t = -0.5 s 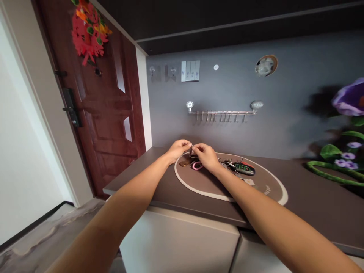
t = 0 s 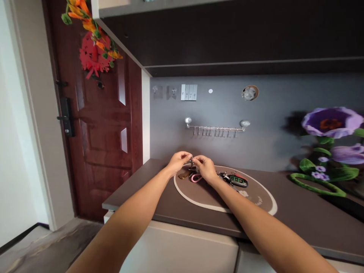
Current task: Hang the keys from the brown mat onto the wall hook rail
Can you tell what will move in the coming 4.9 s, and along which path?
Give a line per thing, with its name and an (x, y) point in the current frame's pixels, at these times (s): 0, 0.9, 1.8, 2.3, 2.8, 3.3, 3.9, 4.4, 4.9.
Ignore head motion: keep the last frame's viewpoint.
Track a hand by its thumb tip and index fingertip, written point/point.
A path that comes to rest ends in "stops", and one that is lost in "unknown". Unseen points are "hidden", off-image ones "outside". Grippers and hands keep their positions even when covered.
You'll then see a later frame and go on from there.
small silver key set: (192, 163) (194, 139) stops
keys with brown leather strap: (184, 174) (184, 174) (184, 174) (184, 174) (191, 171) (191, 172) (189, 170) stops
left hand: (192, 155)/(192, 156) (186, 157)/(188, 163) (187, 158)/(187, 164) (190, 164)/(190, 165) (192, 171)/(192, 170) (191, 169)/(190, 172) (187, 161)/(186, 164) (185, 155)/(185, 159) (182, 150)/(182, 154)
right hand: (193, 159)/(193, 162) (197, 133)/(196, 134) (195, 140)/(194, 140) (197, 148)/(197, 146) (200, 164)/(198, 161) (201, 164)/(197, 161) (201, 164)/(197, 161) stops

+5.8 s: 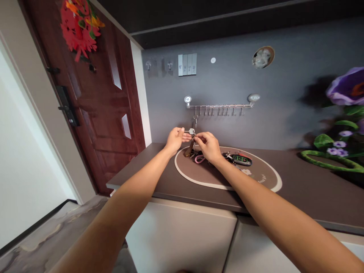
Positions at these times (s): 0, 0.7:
left hand: (184, 127)/(185, 132) (190, 133)/(189, 138)
right hand: (196, 138)/(195, 139) (202, 132)/(200, 134)

